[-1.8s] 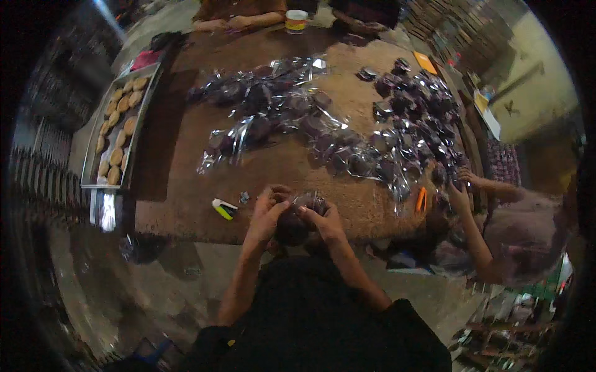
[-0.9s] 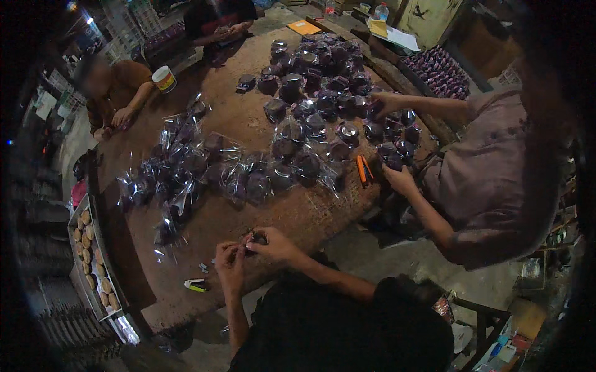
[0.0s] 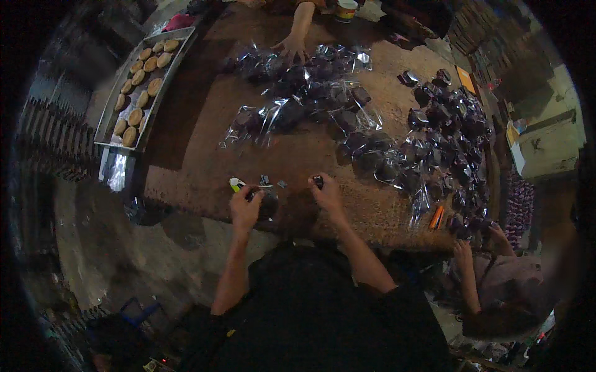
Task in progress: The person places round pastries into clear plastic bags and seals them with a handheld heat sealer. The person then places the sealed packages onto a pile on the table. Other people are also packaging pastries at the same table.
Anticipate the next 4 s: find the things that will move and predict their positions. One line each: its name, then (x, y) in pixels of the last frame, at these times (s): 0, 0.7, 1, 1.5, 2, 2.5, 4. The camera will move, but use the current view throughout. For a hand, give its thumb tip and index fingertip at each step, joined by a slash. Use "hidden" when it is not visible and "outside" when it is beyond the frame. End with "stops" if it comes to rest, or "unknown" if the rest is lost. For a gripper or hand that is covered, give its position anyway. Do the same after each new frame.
dark pastry in clear bag: (265, 205) (262, 212) (271, 223) (286, 195) (277, 192) (279, 195) (284, 214)
small orange and metal stapler: (318, 181) (292, 189) (311, 181) hidden hidden hidden (367, 195)
left hand: (261, 192)/(259, 189) (255, 200)/(254, 197) (273, 209)/(281, 203) (285, 180)/(297, 178) (273, 175)/(286, 175) (278, 177)/(292, 177) (276, 200)/(280, 194)
right hand: (307, 183)/(313, 179) (287, 191)/(289, 181) (311, 183)/(310, 173) (313, 176)/(318, 164) (313, 173)/(318, 163) (313, 176)/(319, 164) (362, 197)/(364, 193)

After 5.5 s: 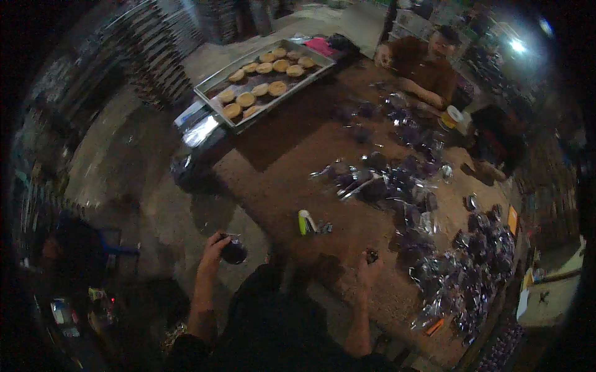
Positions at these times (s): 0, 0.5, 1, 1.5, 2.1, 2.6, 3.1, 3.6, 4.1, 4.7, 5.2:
dark pastry in clear bag: (233, 251) (218, 227) (249, 186) (240, 191) (243, 181) (239, 188) (238, 193) (239, 189) (237, 183) (240, 173) (240, 178)
small orange and metal stapler: (372, 257) (337, 189) (374, 137) (387, 105) (364, 139) (397, 109) (392, 110) (393, 114) (375, 138) (284, 185) hidden
small stack of pink labels: hidden hidden (370, 34) (370, 34) (370, 34) (370, 34) (370, 34) (382, 65) (373, 90) (272, 165) (273, 169)
left hand: (230, 239)/(230, 237) (214, 217)/(215, 215) (255, 172)/(260, 172) (245, 182)/(251, 185) (247, 169)/(254, 172) (243, 176)/(254, 181) (243, 179)/(250, 183) (244, 178)/(249, 182) (247, 170)/(252, 175) (247, 160)/(253, 166) (247, 165)/(253, 170)
right hand: (367, 251)/(370, 249) (328, 184)/(329, 185) (371, 127)/(371, 132) (395, 91)/(391, 95) (365, 124)/(366, 127) (401, 95)/(397, 98) (398, 94)/(393, 98) (397, 100)/(397, 104) (379, 124)/(386, 129) (279, 178)/(286, 182) (298, 231)/(314, 227)

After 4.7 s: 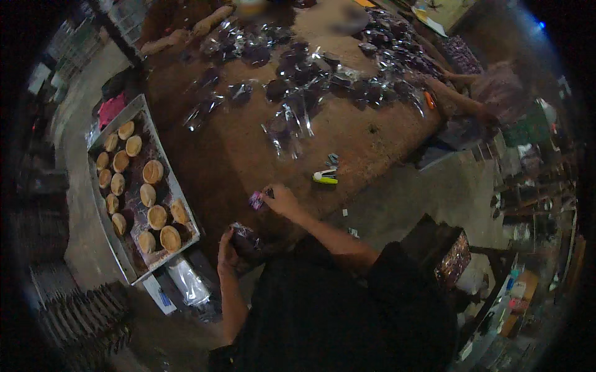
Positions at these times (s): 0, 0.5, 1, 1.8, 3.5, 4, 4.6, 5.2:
dark pastry in clear bag: (245, 241) (250, 241) (241, 245) (237, 230) (230, 222) (259, 214) (367, 43) (374, 45)
dark pastry in clear bag: (280, 128) (280, 128) (280, 128) (280, 128) (280, 128) (280, 128) (281, 136) (270, 191)
small orange and metal stapler: (269, 193) hidden hidden (260, 195) (248, 193) (277, 158) (374, 81) (284, 176)
lime green and white stapler: (325, 177) (319, 183) (353, 153) stops
left hand: (231, 231)/(237, 225) (237, 232)/(241, 225) (225, 234)/(231, 230) (227, 222)/(225, 219) (233, 218)/(231, 213) (247, 192)/(250, 193) (273, 150)/(275, 129) (254, 176)/(260, 179)
right hand: (262, 197)/(265, 191) (321, 190)/(322, 172) (349, 159)/(359, 149) (260, 201)/(253, 196) (230, 183)/(229, 189) (257, 159)/(255, 158) (383, 63)/(373, 65) (269, 176)/(267, 169)

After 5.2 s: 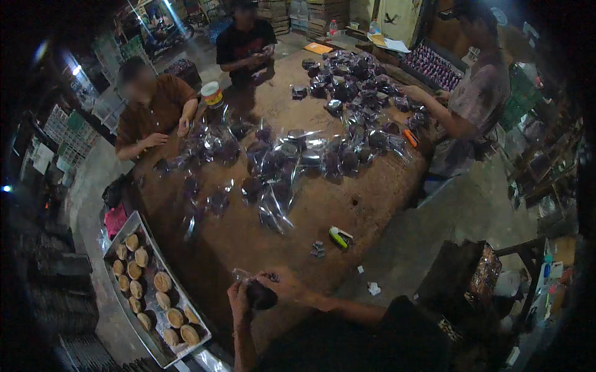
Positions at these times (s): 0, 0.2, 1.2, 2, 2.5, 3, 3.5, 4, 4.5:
dark pastry in clear bag: (261, 294) (251, 307) (233, 321) (249, 330) (249, 341) (220, 337) (237, 337) (248, 330) (256, 324)
small orange and metal stapler: (272, 277) (264, 289) hidden hidden (238, 319) (230, 331) (239, 316) (253, 312) (256, 302)
left hand: (246, 282)/(252, 282) (232, 296)/(243, 292) (224, 316)/(218, 310) (230, 334)/(236, 323) (246, 330)/(245, 324) (212, 334)/(217, 327) (223, 331)/(221, 327) (238, 331)/(234, 329) (250, 327)/(241, 322)
right hand: (258, 281)/(256, 273) (253, 292)/(253, 287) (205, 297)/(204, 286) (229, 306)/(233, 307) (224, 313)/(224, 307) (220, 333)/(216, 328) (231, 328)/(224, 321) (244, 322)/(240, 319) (246, 312)/(244, 309)

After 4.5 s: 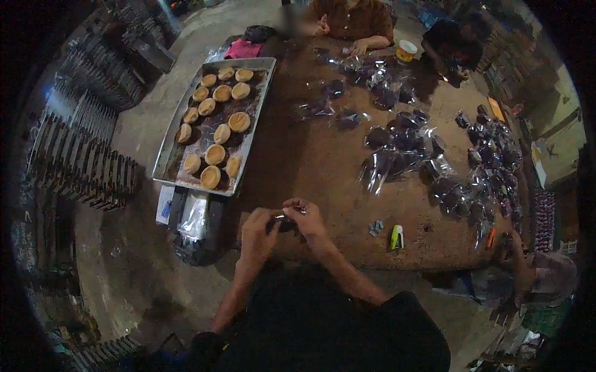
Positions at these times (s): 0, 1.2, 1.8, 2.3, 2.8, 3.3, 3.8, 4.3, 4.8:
dark pastry in clear bag: (283, 224) (254, 215) (297, 237) (308, 240) (281, 223) (295, 226) (319, 226) (293, 212) (451, 187)
small orange and metal stapler: (301, 210) hidden (299, 214) (307, 219) (309, 210) (321, 206) (342, 197) (307, 210) (433, 194)
left hand: (275, 221)/(275, 211) (258, 210)/(256, 204) (276, 216)/(276, 205) (287, 217)/(287, 204) (281, 210)/(283, 206) (291, 213)/(287, 209) (304, 218)/(308, 210) (275, 190)/(279, 183) (274, 207)/(277, 199)
right hand: (284, 208)/(284, 205) (293, 213)/(297, 206) (284, 217)/(286, 212) (293, 216)/(293, 213) (287, 211)/(292, 211) (307, 202)/(308, 200) (331, 178)/(323, 185) (293, 209)/(299, 191) (435, 176)/(439, 180)

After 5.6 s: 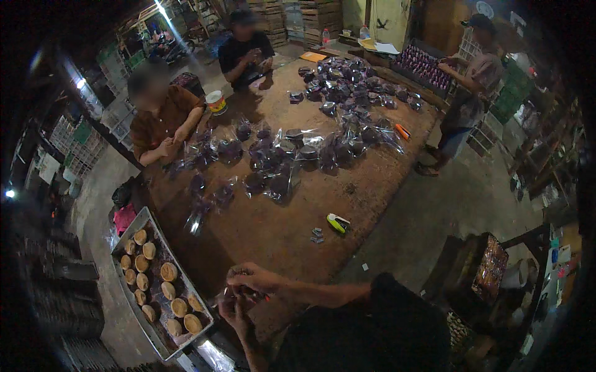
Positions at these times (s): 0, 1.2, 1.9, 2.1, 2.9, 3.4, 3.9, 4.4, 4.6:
dark pastry in clear bag: (238, 298) (241, 297) (244, 299) (242, 300) (276, 282) (247, 306) (246, 317) stops
small orange and metal stapler: (259, 295) hidden (251, 286) (251, 289) (284, 263) (307, 217) (264, 284) (260, 278) (256, 268)
left hand: (242, 299)/(225, 287) (229, 289)/(235, 286) (239, 297)/(238, 296) (241, 296)/(238, 293) (271, 272)/(274, 270) (236, 300)/(234, 299) (226, 310)/(224, 307) (234, 312)/(232, 309) (237, 311)/(236, 309)
right hand: (228, 278)/(233, 283) (248, 298)/(243, 286) (241, 290)/(238, 285) (246, 296)/(245, 291) (274, 271)/(274, 263) (296, 219)/(295, 219) (265, 287)/(259, 282) (260, 286)/(255, 279) (253, 277)/(252, 271)

